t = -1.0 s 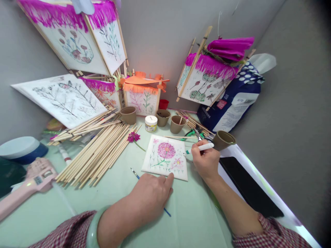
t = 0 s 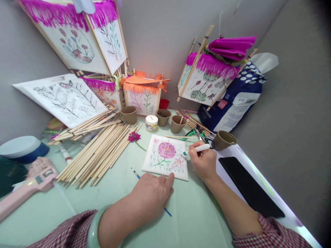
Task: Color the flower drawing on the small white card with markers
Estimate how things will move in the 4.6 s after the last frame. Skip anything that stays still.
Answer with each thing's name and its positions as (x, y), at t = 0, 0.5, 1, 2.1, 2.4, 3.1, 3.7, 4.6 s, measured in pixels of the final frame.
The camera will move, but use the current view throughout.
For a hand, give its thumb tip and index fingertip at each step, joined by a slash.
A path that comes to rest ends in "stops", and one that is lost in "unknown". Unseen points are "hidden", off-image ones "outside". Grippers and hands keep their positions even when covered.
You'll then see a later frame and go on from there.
white marker with green tip: (198, 149) (194, 150) (194, 151) (210, 143) (211, 144) (207, 145) (205, 147) (186, 153)
small white marker cap: hidden hidden hidden hidden (131, 143) (132, 143) (136, 144) (158, 158)
left hand: (169, 187)/(171, 179) (169, 188)/(171, 180) (169, 188)/(170, 180) (142, 143)/(144, 139) (135, 142)/(135, 137) (137, 143)/(138, 140) (140, 143)/(139, 148) (160, 160)/(162, 156)
right hand: (191, 146)/(192, 152) (187, 148)/(188, 154) (188, 148)/(189, 154) (204, 138)/(201, 139) (205, 139)/(202, 139) (204, 142)/(197, 147) (206, 141)/(196, 146) (189, 149)/(186, 153)

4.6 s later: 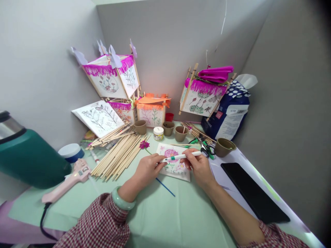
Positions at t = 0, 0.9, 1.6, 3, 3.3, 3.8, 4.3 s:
white marker with green tip: (185, 156) (185, 156) (185, 157) (202, 150) (201, 149) (194, 149) (194, 149)
small white marker cap: (164, 161) (169, 164) (168, 165) hidden hidden hidden hidden
left hand: (165, 162)/(167, 159) (169, 166)/(169, 168) (169, 163)/(168, 178) (156, 153)/(156, 156) (152, 155)/(153, 157) (153, 160)/(154, 158) (155, 159)/(155, 155)
right hand: (186, 151)/(185, 155) (185, 151)/(186, 152) (186, 153)/(184, 158) (202, 151)/(200, 148) (200, 152)/(199, 149) (196, 155)/(197, 157) (191, 157)/(189, 157)

